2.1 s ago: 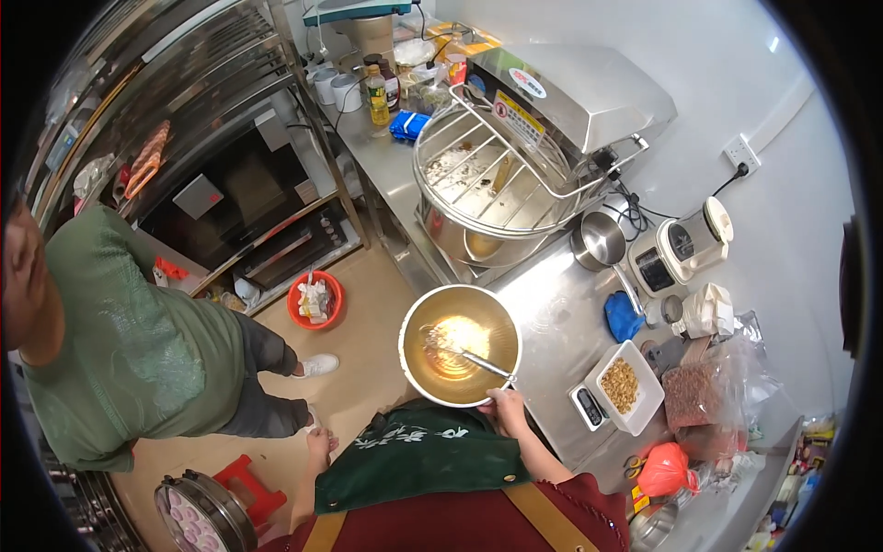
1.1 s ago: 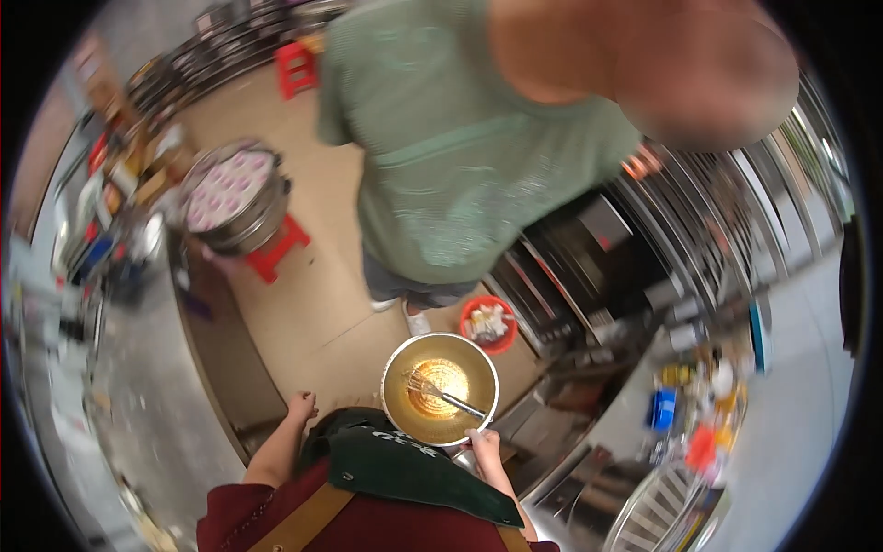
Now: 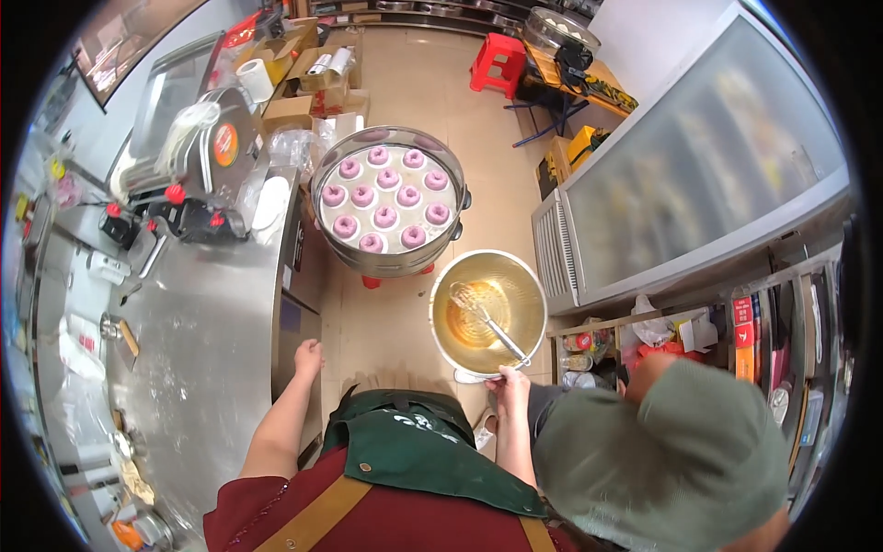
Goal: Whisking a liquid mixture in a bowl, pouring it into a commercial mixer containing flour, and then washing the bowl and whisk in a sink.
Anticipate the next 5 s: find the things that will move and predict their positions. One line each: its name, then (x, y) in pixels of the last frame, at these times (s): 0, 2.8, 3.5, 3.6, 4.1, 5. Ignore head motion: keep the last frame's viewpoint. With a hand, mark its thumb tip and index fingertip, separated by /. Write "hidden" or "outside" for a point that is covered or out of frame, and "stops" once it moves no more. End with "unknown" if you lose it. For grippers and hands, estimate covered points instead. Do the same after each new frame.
steel mixing bowl: (487, 313) outside (555, 12) (561, 14) (602, 36) (639, 34)
metal whisk: (487, 320) outside (553, 14) (559, 16) (599, 37) (640, 37)
left hand: (319, 345)/(316, 341) (401, 19)/(395, 22) (476, 18)/(473, 20) (490, 18)/(487, 20) (583, 31)/(583, 34) (624, 40)/(623, 41)
right hand: (503, 366)/(497, 369) (509, 13)/(506, 14) (550, 23)/(549, 23) (556, 24)/(554, 24) (595, 38)/(593, 38) (641, 47)/(640, 47)

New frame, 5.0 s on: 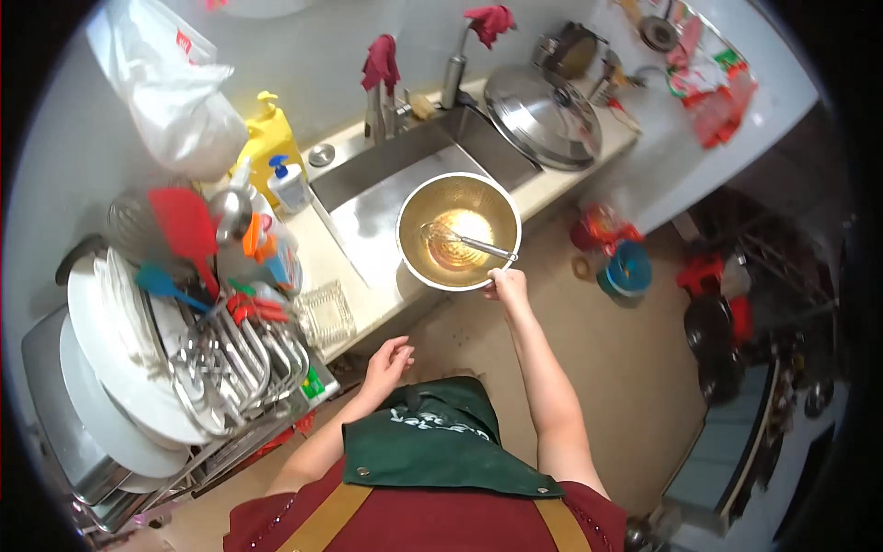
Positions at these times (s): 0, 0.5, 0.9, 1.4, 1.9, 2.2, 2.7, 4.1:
steel mixing bowl: (458, 232) (395, 210) (390, 179) stops
metal whisk: (466, 241) (400, 201) (393, 169) stops
left hand: (404, 352)/(404, 341) (363, 236)/(353, 238) (344, 210)/(344, 219) (342, 216)/(351, 228) (362, 183)/(360, 189) (377, 190)/(368, 195) (374, 195)/(372, 199) (376, 214)/(373, 214)
right hand: (489, 271)/(483, 275) (424, 214)/(426, 221) (405, 139)/(416, 138) (404, 117)/(408, 120) (376, 198)/(373, 203) (361, 209)/(357, 206) (366, 216)/(353, 209) (378, 212)/(372, 202)

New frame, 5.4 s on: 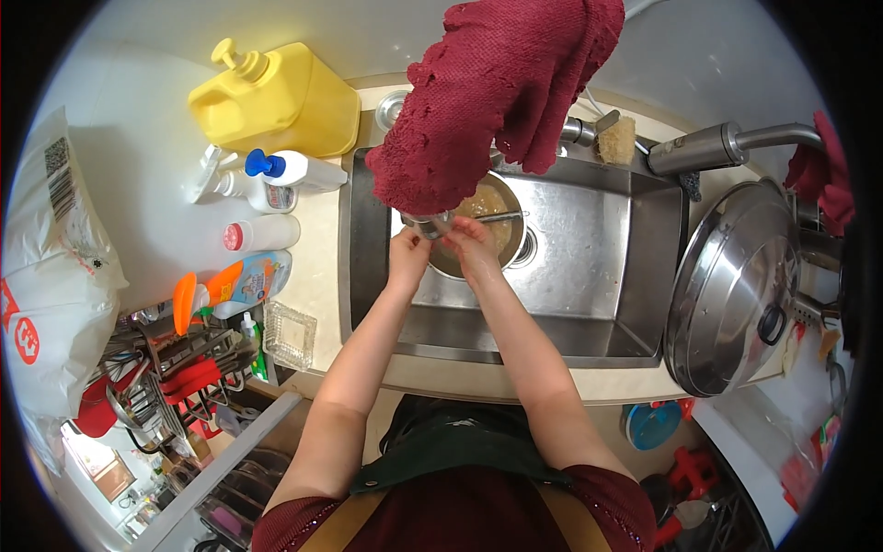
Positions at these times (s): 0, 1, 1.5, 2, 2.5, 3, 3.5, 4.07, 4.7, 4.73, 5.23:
left hand: (431, 232)/(434, 231) (441, 226)/(439, 222) (444, 235)/(439, 226) (451, 238)/(445, 224) (451, 232)/(451, 227) (445, 230)/(449, 226) (442, 231)/(444, 230) (439, 233)/(443, 227) (431, 233)/(434, 231) (431, 233)/(433, 233) (436, 227)/(436, 228)

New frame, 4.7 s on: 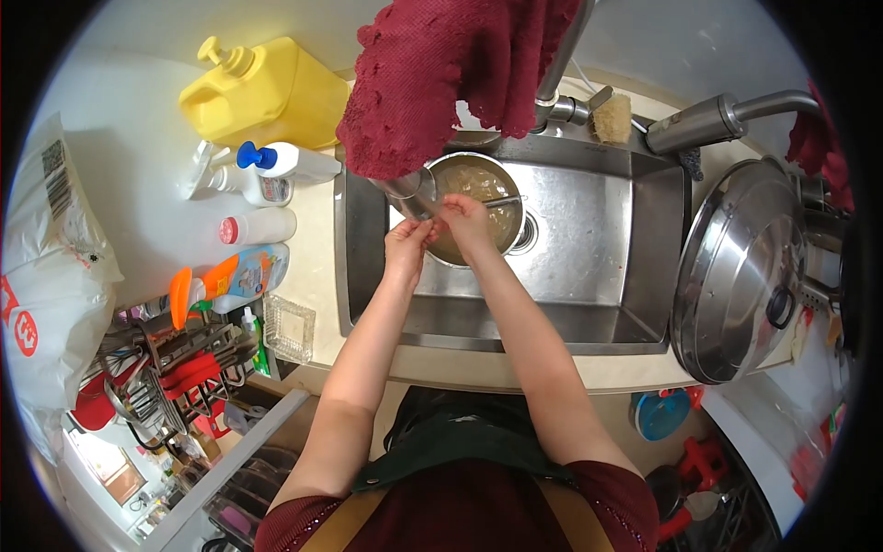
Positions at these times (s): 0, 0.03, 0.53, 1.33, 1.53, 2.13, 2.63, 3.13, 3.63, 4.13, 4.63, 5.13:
left hand: (428, 221)/(431, 220) (428, 221)/(430, 221) (432, 214)/(433, 215) (431, 214)/(431, 203) (436, 215)/(436, 203) (425, 217)/(433, 207) (441, 212)/(430, 203) (417, 193)/(441, 189) (420, 192)/(427, 204) (420, 163)/(426, 169) (433, 174)/(438, 172) (426, 196)/(432, 192)
right hand: (440, 207)/(437, 206) (437, 204)/(434, 203) (437, 220)/(439, 212) (426, 216)/(427, 202) (421, 202)/(417, 196) (427, 150)/(421, 166) (413, 160)/(422, 148) (442, 204)/(439, 193) (427, 236)/(422, 226) (398, 260)/(429, 223) (427, 167)/(409, 179) (417, 177)/(420, 179)

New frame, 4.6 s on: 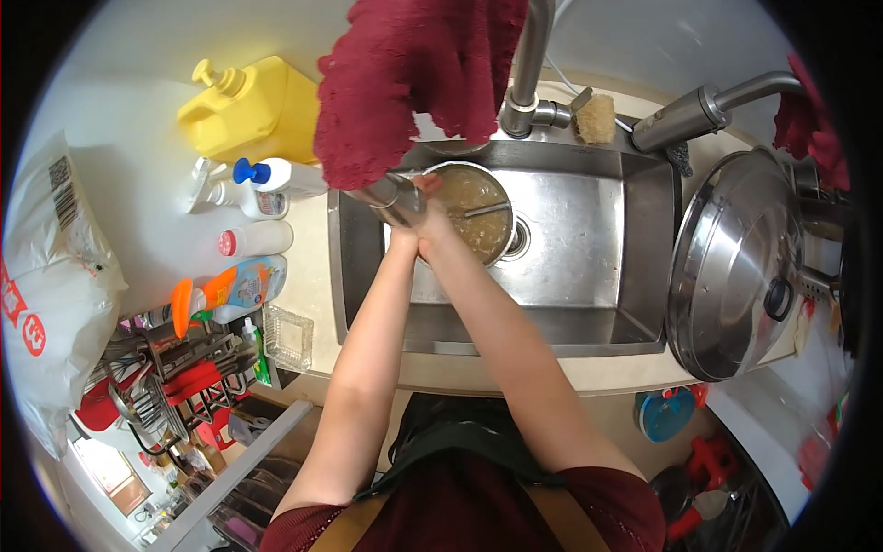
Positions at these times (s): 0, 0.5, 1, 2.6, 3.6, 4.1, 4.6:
metal whisk: (472, 213) (472, 213) (472, 213) (472, 213) (481, 229) (451, 257) (401, 311)
left hand: (423, 183)/(427, 182) (415, 205)/(422, 201) (419, 221)/(429, 226) (441, 335)/(439, 311) (427, 478)/(429, 477) (422, 477)/(424, 473) (396, 449)/(398, 445)
right hand: (417, 177)/(400, 190) (408, 187)/(411, 189) (435, 206)/(445, 214) (532, 292)/(533, 276) (519, 231)/(515, 218) (499, 250)/(502, 232) (472, 297)/(464, 281)

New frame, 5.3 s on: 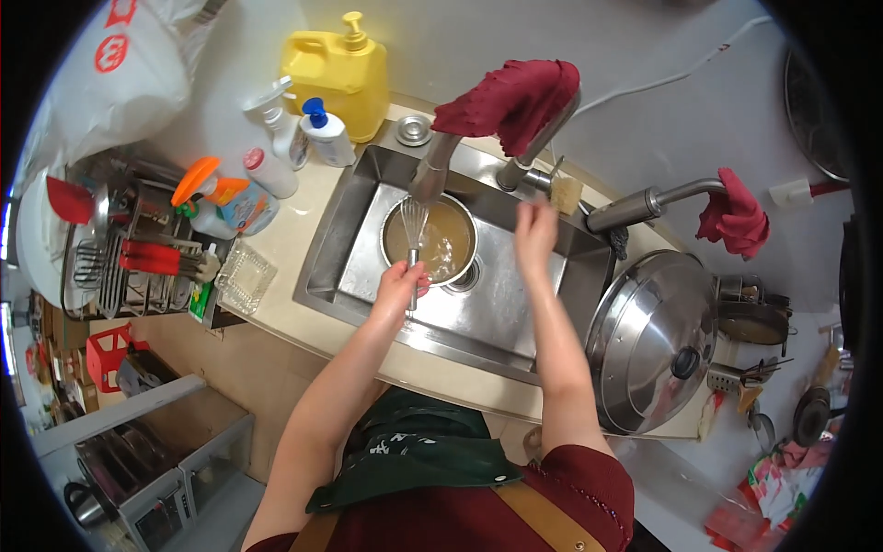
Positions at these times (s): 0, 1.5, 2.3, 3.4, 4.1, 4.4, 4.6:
metal whisk: (413, 248) (424, 237) (414, 229) (420, 221) (414, 232) (410, 229) (420, 232)
yellowish sponge: (564, 195) (447, 194) (426, 224) (446, 184) (423, 221) (417, 222) (449, 189)
left hand: (421, 263)/(423, 267) (408, 244)/(417, 256) (397, 224)/(406, 240) (414, 251)/(410, 230) (406, 249)/(412, 241) (399, 237)/(406, 236) (402, 239)/(415, 238)
right hand: (523, 206)/(531, 203) (442, 215)/(443, 196) (430, 230)/(429, 214) (446, 195)/(449, 178) (426, 230)/(424, 217) (422, 229)/(422, 216) (448, 199)/(450, 189)

